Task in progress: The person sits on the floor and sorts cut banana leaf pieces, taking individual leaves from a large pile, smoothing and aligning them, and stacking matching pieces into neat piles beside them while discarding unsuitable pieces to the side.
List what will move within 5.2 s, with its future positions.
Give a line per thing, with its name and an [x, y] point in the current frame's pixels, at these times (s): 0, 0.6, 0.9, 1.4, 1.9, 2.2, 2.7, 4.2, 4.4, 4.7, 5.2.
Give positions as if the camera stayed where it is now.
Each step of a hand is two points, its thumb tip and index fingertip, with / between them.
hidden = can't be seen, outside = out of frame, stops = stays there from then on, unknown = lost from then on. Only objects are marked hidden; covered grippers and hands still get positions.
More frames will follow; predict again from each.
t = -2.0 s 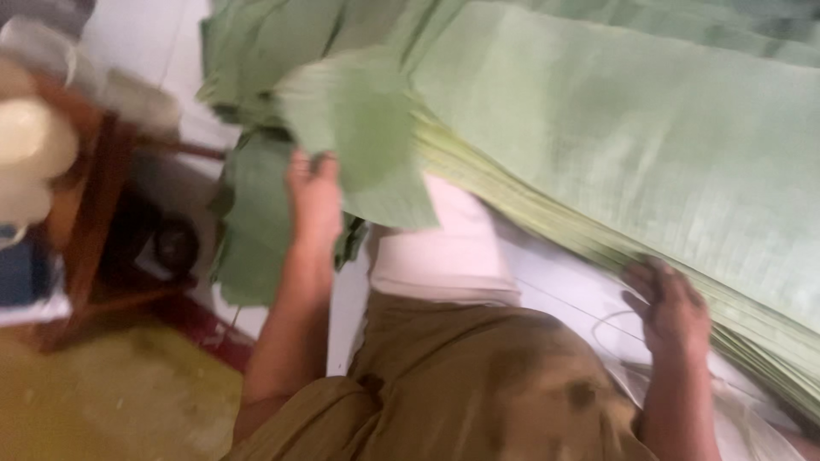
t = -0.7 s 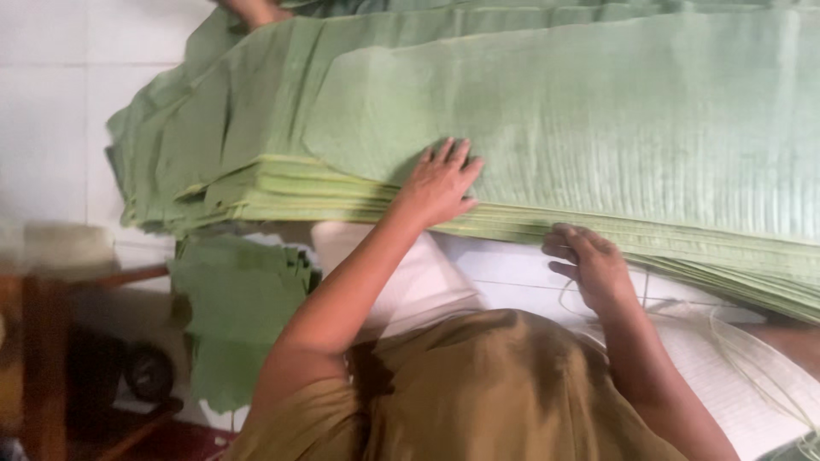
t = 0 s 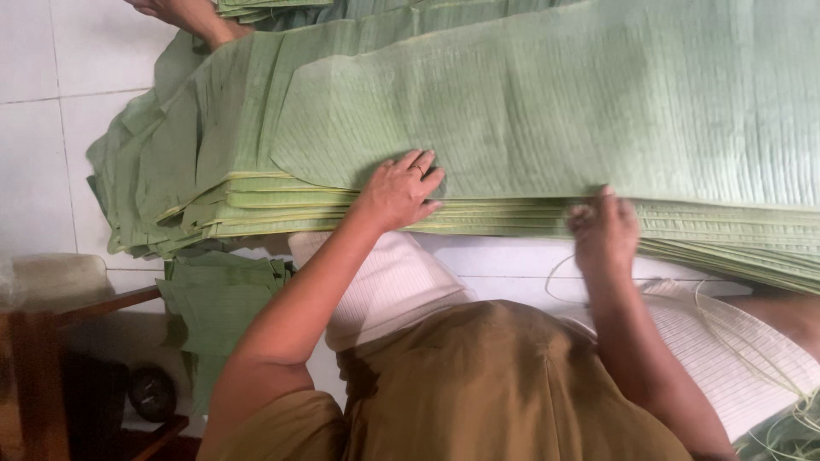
long banana leaf: [589, 109] [674, 111] [666, 99] [658, 117] [659, 99] [656, 118] [707, 171] [569, 128] [602, 119] [660, 83] [681, 113]
left hand: [437, 205]/[440, 171] [543, 204]/[542, 158] [513, 183]/[522, 152] [450, 143]/[456, 135] [523, 155]/[532, 135] [518, 156]/[517, 118] [462, 138]/[413, 110] [399, 189]/[365, 159] [554, 160]/[561, 124] [545, 170]/[561, 139] [546, 171]/[544, 129]
right hand: [608, 190]/[603, 197] [648, 208]/[640, 216] [637, 190]/[631, 196] [638, 208]/[635, 202] [625, 201]/[619, 187] [621, 239]/[612, 233] [699, 301]/[695, 292] [585, 219]/[587, 216] [531, 213]/[522, 218] [647, 187]/[641, 193] [637, 264]/[642, 262]

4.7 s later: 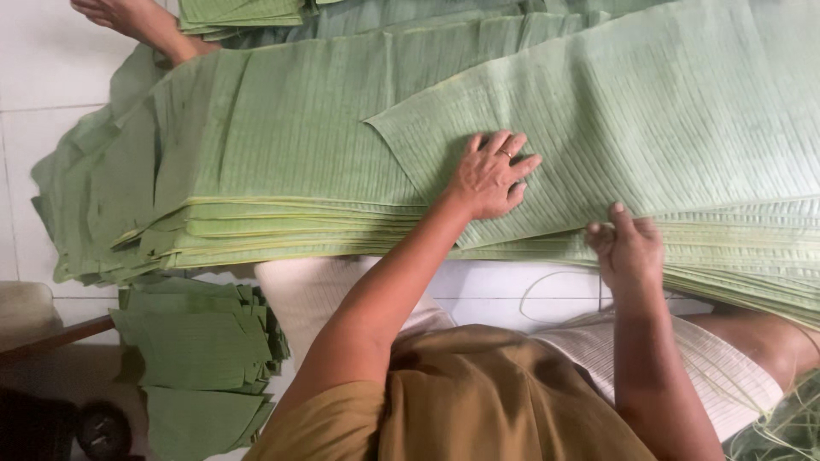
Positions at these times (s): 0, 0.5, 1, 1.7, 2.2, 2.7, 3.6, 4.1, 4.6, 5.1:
long banana leaf: [628, 122] [659, 154] [668, 178] [615, 117] [633, 138] [721, 185] [575, 125] [606, 139] [707, 194] [555, 155]
stack of square banana leaf pieces: hidden hidden [461, 150] hidden hidden [461, 140] hidden hidden [471, 151] [445, 119]
left hand: [518, 189]/[533, 160] [520, 192]/[516, 150] [498, 155]/[497, 124] [525, 196]/[540, 167] [525, 196]/[524, 156] [528, 196]/[531, 147] [517, 194]/[531, 163] [522, 193]/[527, 153] [526, 195]/[534, 150] [430, 108]/[417, 75]
right hand: [614, 207]/[609, 212] [607, 282]/[612, 279] [642, 333]/[642, 331] [608, 214]/[604, 222] [622, 248]/[615, 237] [819, 365]/[793, 368] [604, 213]/[596, 219] [624, 235]/[621, 222] [780, 337]/[773, 333] [542, 267]/[537, 275]

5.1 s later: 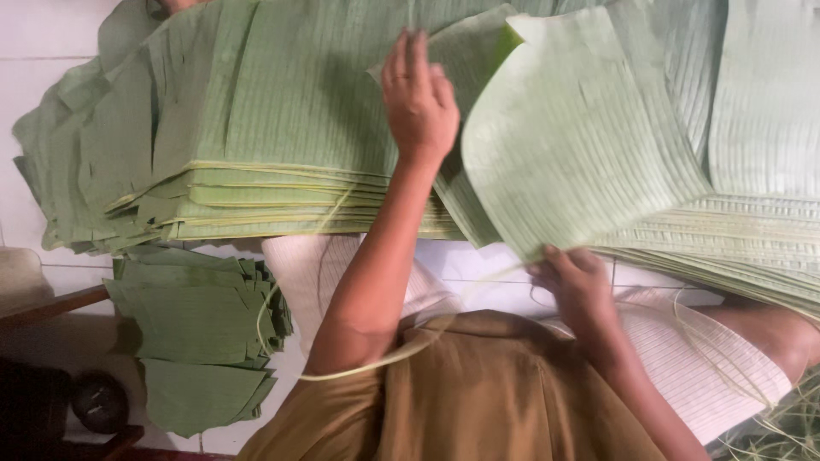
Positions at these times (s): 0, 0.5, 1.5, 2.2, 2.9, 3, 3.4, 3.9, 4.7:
long banana leaf: [577, 134] [544, 119] [720, 163] [718, 229] [747, 247] [742, 232] [683, 193] [601, 140] [570, 116]
stack of square banana leaf pieces: [464, 90] [466, 101] [472, 131] stops
narrow banana leaf piece: hidden hidden hidden [609, 181] [274, 158] [174, 214] [193, 296] [185, 316] hidden
left hand: [447, 78]/[437, 40] [537, 179]/[558, 152] [542, 170]/[551, 125] [582, 190]/[592, 182] [258, 178]/[242, 180] [158, 219]/[101, 206] [160, 318]/[118, 326] [332, 172]/[282, 143] [539, 179]/[559, 150]
right hand: [554, 251]/[548, 259] [607, 208]/[595, 214] [775, 290]/[774, 289] [582, 287]/[561, 293] [700, 311]/[681, 310] [702, 314]/[688, 314] [794, 311]/[791, 305] [499, 231]/[495, 247] [602, 178]/[599, 175]

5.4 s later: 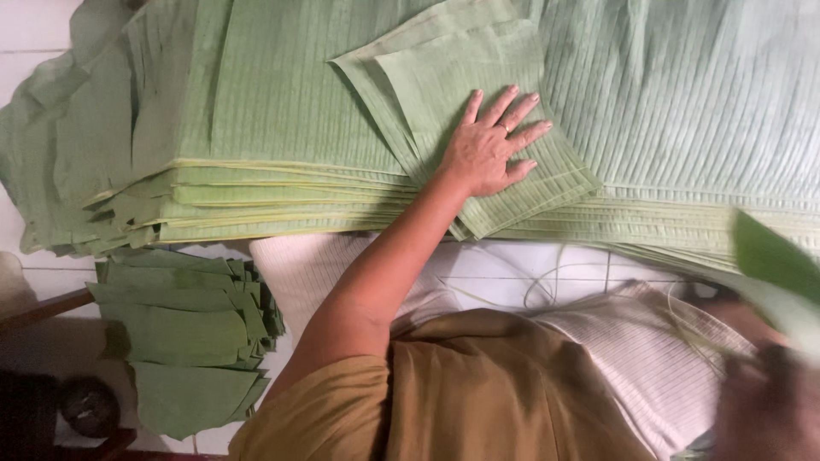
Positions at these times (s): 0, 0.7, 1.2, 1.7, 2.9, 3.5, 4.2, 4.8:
long banana leaf: [782, 269] [562, 186] [319, 142] [156, 361] hidden hidden hidden hidden
stack of square banana leaf pieces: [471, 122] [458, 131] [458, 131] [458, 131] [480, 120] [462, 120] [623, 78] [527, 166]
thin banana leaf strip: hidden [495, 282] [536, 273] [522, 236] hidden hidden hidden hidden
left hand: [532, 165]/[546, 121] [530, 184]/[535, 180] [313, 144]/[303, 128] [149, 367]/[120, 374] [444, 174]/[426, 152] [447, 190]/[427, 172] [474, 186]/[476, 149] [460, 206]/[457, 199]
right hand: [781, 362]/[775, 343] [533, 281]/[534, 297] [574, 280]/[590, 271] [566, 255]/[589, 246] [741, 286]/[757, 281] [536, 143]/[556, 127] [569, 205]/[574, 198] [552, 203]/[554, 203]

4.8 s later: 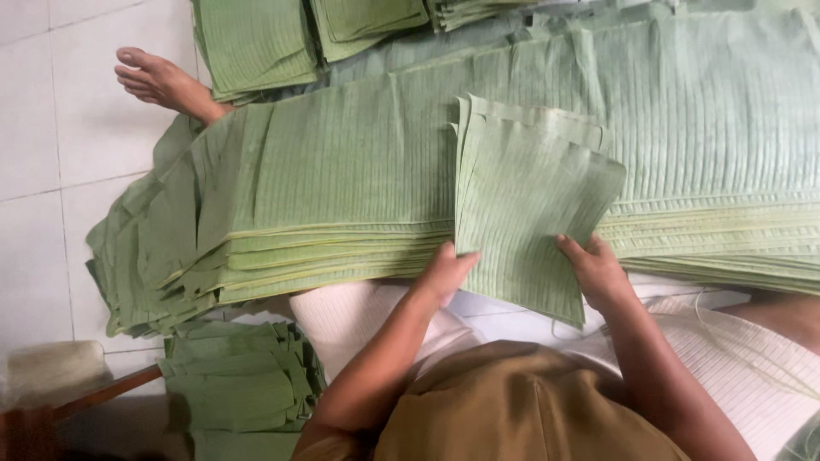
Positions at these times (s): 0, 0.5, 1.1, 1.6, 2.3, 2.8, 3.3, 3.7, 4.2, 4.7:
stack of square banana leaf pieces: [532, 205] [508, 210] [219, 10] [249, 50] stops
long split banana leaf: [628, 115] [628, 115] [628, 115] [628, 115] [628, 115] [495, 135] [647, 142] [616, 131] [613, 110] [670, 130]
left hand: [477, 250]/[474, 245] [427, 256]/[424, 236] [193, 55]/[141, 58] [193, 69]/[115, 76] [420, 226]/[415, 180] [470, 241]/[463, 185] [529, 254]/[530, 209] [486, 198]/[489, 180] [525, 204]/[533, 168] [522, 207]/[528, 178]
right hand: [563, 235]/[567, 236] [559, 207]/[567, 208] [598, 218]/[608, 198] [601, 225]/[609, 205] [569, 223]/[550, 219] [746, 163]/[726, 167] outside/[802, 197] [564, 238]/[550, 236] [587, 196]/[584, 198] [582, 242]/[579, 246]

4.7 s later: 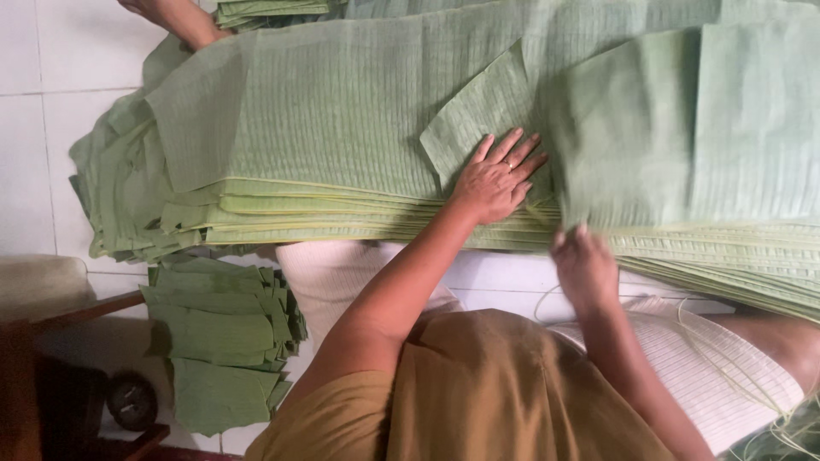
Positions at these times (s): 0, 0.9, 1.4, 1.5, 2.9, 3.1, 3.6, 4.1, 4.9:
long split banana leaf: [698, 128] [695, 143] [690, 150] [688, 149] [715, 141] stops
pointed banana leaf tip: [487, 122] [494, 141] [450, 63] [424, 18] hidden hidden hidden hidden hidden
ragged banana leaf piece: hidden hidden hidden hidden [521, 156] [515, 159] [514, 149] [514, 151] [506, 166]
left hand: [528, 186]/[540, 156] [466, 200]/[438, 182] [365, 57]/[358, 51] [334, 6]/outside [549, 178]/[561, 137] [542, 176]/[555, 138] [535, 168]/[538, 140] [501, 232]/[495, 240] [489, 165]/[477, 127]
right hand: [581, 230]/[577, 233] [591, 267]/[587, 264] [581, 280]/[568, 270] [569, 289]/[564, 269] [497, 258]/[491, 265] [513, 285]/[503, 285] [592, 285]/[596, 271] [535, 237]/[533, 244] [546, 241]/[539, 247]

